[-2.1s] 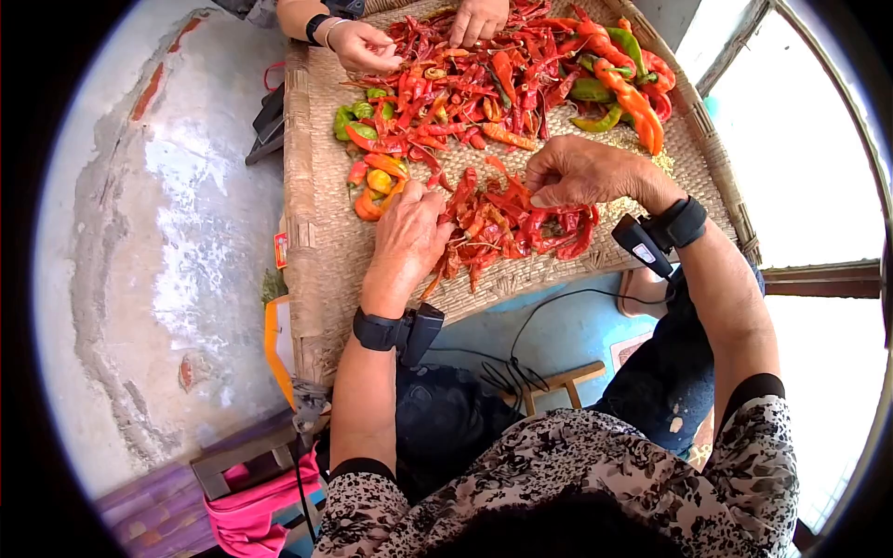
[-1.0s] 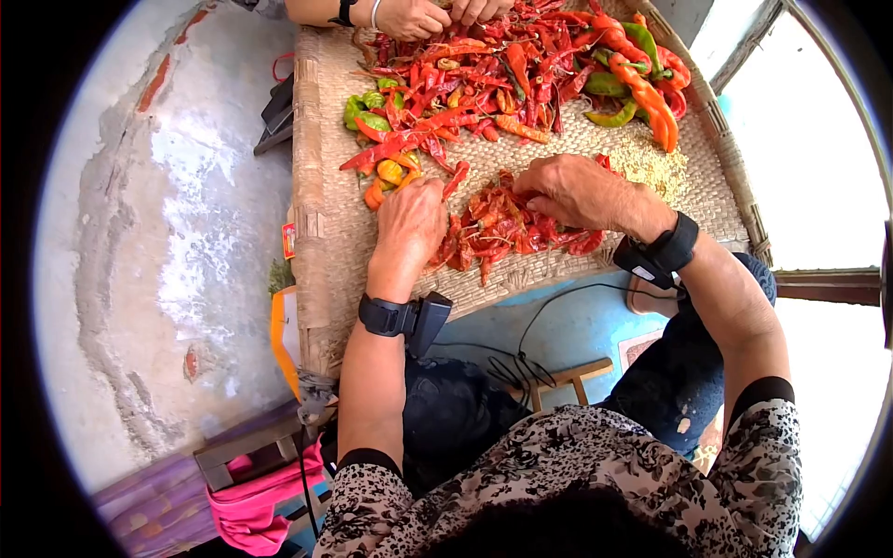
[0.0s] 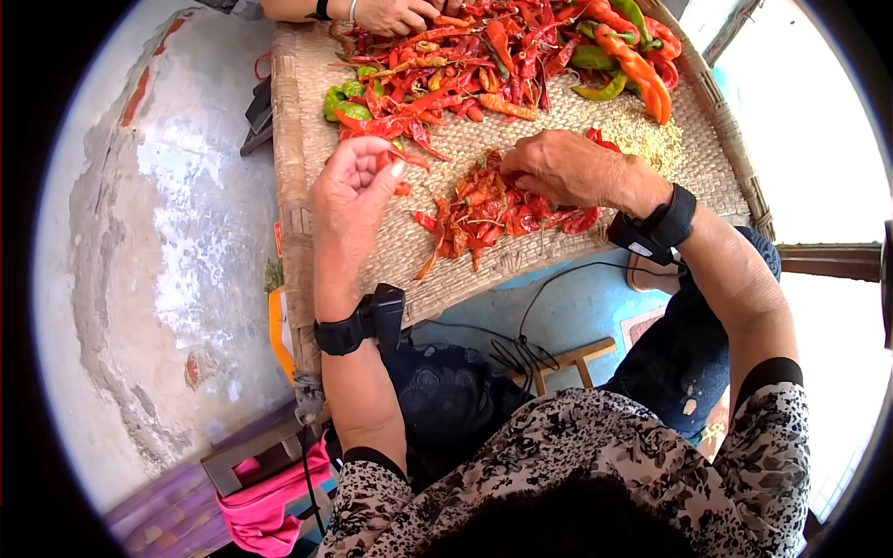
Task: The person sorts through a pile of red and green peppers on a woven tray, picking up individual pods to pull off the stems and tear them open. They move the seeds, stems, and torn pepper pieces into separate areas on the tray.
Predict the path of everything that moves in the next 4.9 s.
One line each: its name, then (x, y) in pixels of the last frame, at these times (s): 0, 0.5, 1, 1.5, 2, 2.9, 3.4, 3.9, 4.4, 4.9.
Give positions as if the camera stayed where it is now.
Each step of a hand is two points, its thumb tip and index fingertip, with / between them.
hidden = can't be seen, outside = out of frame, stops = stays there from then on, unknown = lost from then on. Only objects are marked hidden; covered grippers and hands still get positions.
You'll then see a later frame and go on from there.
left hand: (408, 164)/(397, 143) (465, 203)/(454, 192) (393, 138)/(392, 127) (469, 195)/(467, 180) (436, 163)/(438, 148) (415, 185)/(413, 171) (457, 239)/(448, 203) (422, 207)/(429, 178) (386, 167)/(389, 146) (314, 99)/(303, 85)
right hand: (523, 179)/(515, 168) (525, 180)/(514, 167) (538, 163)/(519, 152) (534, 173)/(525, 161) (537, 165)/(527, 150) (545, 170)/(538, 156) (546, 172)/(536, 159) (556, 149)/(551, 136) (560, 154)/(559, 141) (577, 154)/(564, 139)

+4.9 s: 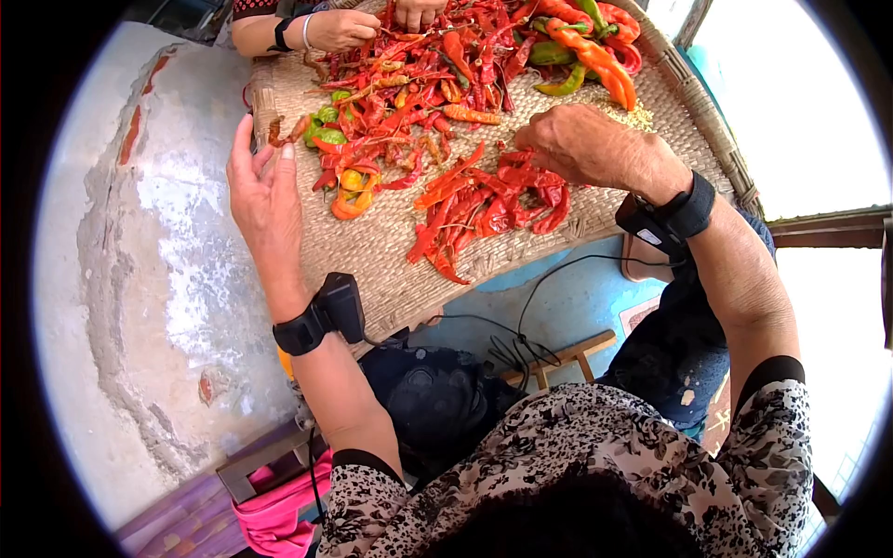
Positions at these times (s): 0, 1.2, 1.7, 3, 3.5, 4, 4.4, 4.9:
wrinkled red pepper: hidden hidden hidden (542, 237) (517, 228) stops
thin tapered red pepper: (444, 265) (444, 265) (444, 265) (444, 265) (444, 265) (444, 265) (444, 265) (419, 270)
broad glossy red pepper: hidden hidden hidden hidden (515, 163) (508, 165) (503, 148) (501, 143)
left hand: (279, 138)/(271, 124) (443, 182)/(438, 174) (368, 143)/(357, 132) (502, 232)/(498, 225) (451, 198)/(440, 193) (330, 143)/(311, 136) (435, 207)/(425, 201) (434, 203)/(427, 192)
right hand: (537, 152)/(524, 139) (503, 208)/(502, 181) (504, 204)/(492, 193) (555, 169)/(547, 158) (551, 171)/(554, 163) (543, 169)/(546, 159) (531, 162)/(547, 151) (535, 155)/(547, 147)

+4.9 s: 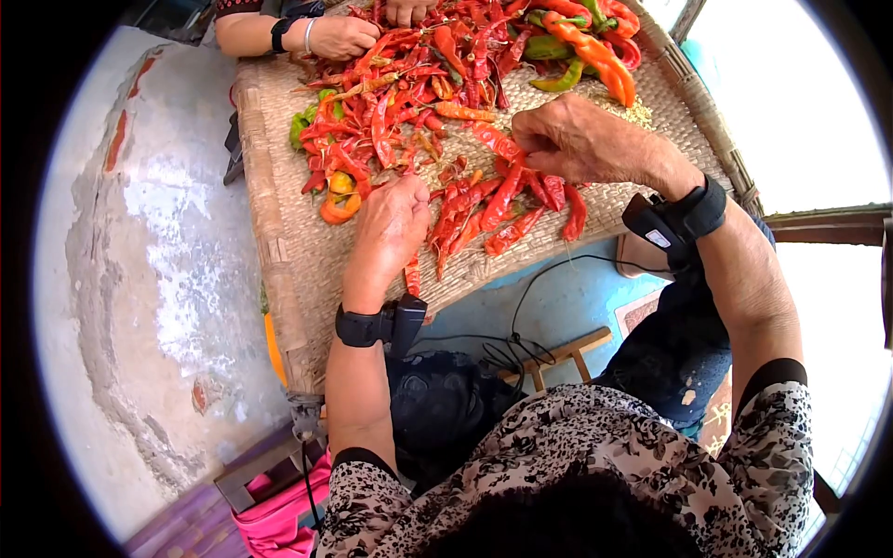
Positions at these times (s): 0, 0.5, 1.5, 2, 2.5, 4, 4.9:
broad glossy red pepper: (497, 141) (465, 131) hidden hidden hidden hidden hidden
plump red pepper: (501, 198) (501, 198) (501, 198) (501, 198) (454, 175) (451, 177) hidden
left hand: (427, 203)/(419, 193) (414, 177)/(406, 162) (372, 149)/(344, 116) (464, 198)/(463, 188) (446, 168)/(437, 138) (449, 183)/(448, 154) (432, 188)/(427, 181)
right hand: (532, 154)/(545, 146) (503, 148)/(515, 139) (503, 156)/(489, 138) (529, 167)/(520, 160) (498, 161)/(503, 152) (478, 172)/(459, 169) (538, 138)/(540, 130)

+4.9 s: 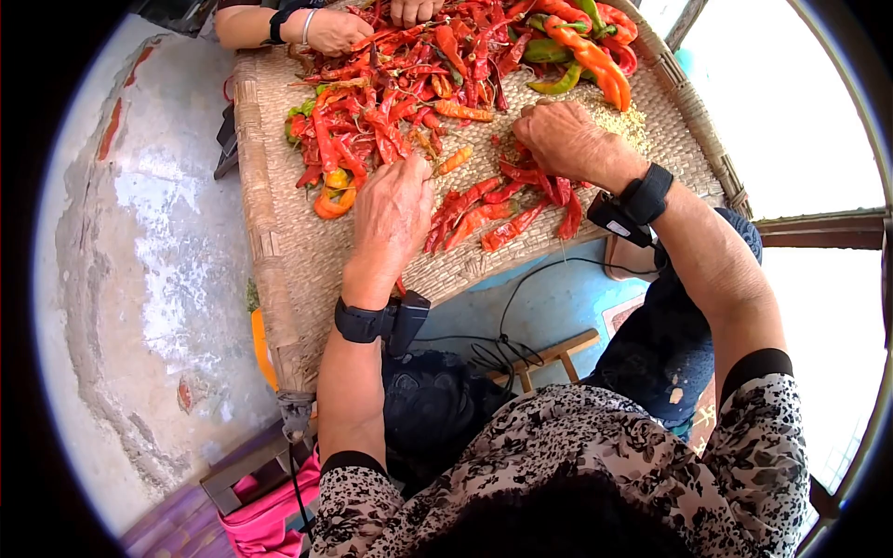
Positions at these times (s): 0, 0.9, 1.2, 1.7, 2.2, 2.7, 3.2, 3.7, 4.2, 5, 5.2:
left hand: (428, 184)/(423, 177) (459, 162)/(449, 151) (318, 130)/(284, 121) (459, 164)/(446, 134) (419, 140)/(418, 125) (472, 180)/(472, 139) (491, 178)/(476, 144) (306, 134)/(292, 124) (485, 192)/(474, 167) (448, 186)/(441, 166) (451, 186)/(445, 179)
right hand: (534, 138)/(536, 130) (494, 147)/(489, 132) (563, 109)/(559, 102) (520, 117)/(520, 108) (492, 139)/(486, 117) (507, 165)/(507, 156) (504, 172)/(506, 159) (507, 148)/(483, 127) (508, 171)/(504, 155) (523, 159)/(523, 149) (524, 132)/(516, 123)

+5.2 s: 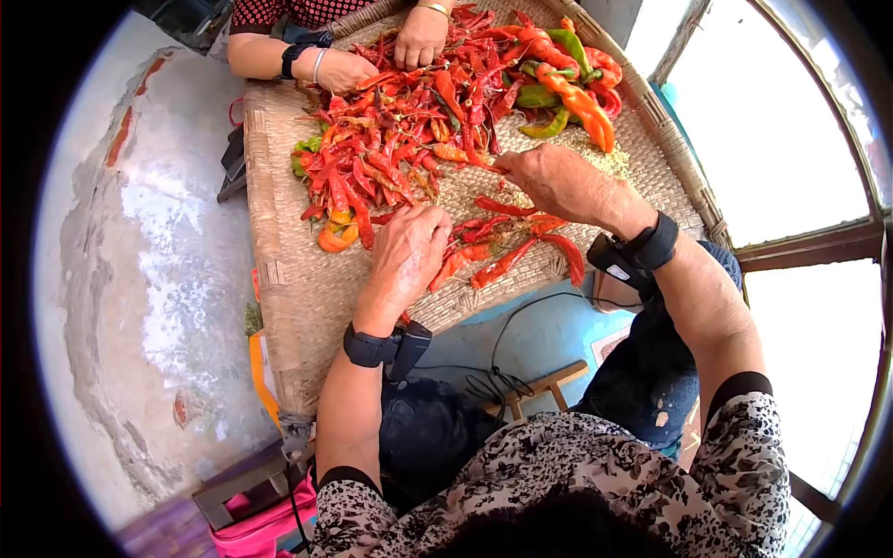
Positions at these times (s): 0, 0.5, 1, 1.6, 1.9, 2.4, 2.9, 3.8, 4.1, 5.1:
orange-red pepper: (458, 261) (458, 261) (458, 261) (458, 261) (458, 261) (458, 261) (458, 261) (500, 171) hidden hidden
left hand: (447, 226)/(442, 219) (406, 187)/(398, 176) (440, 202)/(433, 194) (454, 219)/(451, 185) (437, 195)/(431, 190) (446, 219)/(444, 181) (357, 173)/(324, 139) (468, 244)/(463, 237) (470, 224)/(461, 222) (473, 249)/(476, 230)
right hand: (515, 176)/(507, 167) (521, 165)/(520, 155) (478, 188)/(468, 153) (499, 203)/(495, 194) (486, 183)/(481, 169) (510, 201)/(512, 190) (530, 188)/(524, 173) (505, 163)/(509, 151) (538, 221)/(537, 206) (513, 209)/(504, 197)

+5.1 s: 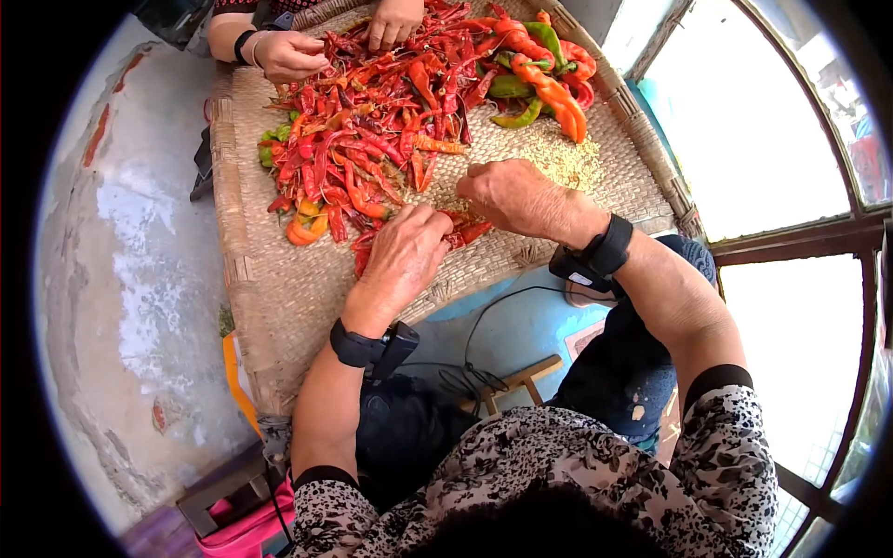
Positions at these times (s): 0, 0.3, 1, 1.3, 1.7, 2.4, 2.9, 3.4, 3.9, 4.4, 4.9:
wrinkled red pepper: (472, 232) (472, 232) (472, 232) (466, 229) (474, 126) hidden hidden hidden hidden hidden hidden
large red pepper: hidden hidden hidden hidden hidden hidden (384, 191) (390, 196) (409, 189) (465, 171) (465, 171)
small dried orange pepper: (496, 207) (496, 207) (496, 207) (496, 207) (496, 207) (482, 177) hidden hidden hidden hidden hidden
left hand: (441, 242)/(443, 223) (432, 239)/(431, 218) (438, 243)/(434, 230) (444, 235)/(437, 228) (415, 221)/(412, 202) (421, 211)/(415, 202) (377, 173)/(377, 176) (371, 170)/(371, 170) (400, 184)/(393, 180) (395, 226)/(388, 222) (392, 197)/(382, 199)
right hand: (481, 201)/(473, 189) (473, 218)/(472, 204) (502, 116)/(496, 98) (474, 232)/(468, 216) (490, 141)/(481, 116) (496, 179)/(508, 170) (445, 227)/(452, 206) (460, 227)/(460, 209) (433, 210)/(435, 190) (457, 239)/(433, 236) (503, 150)/(504, 143)

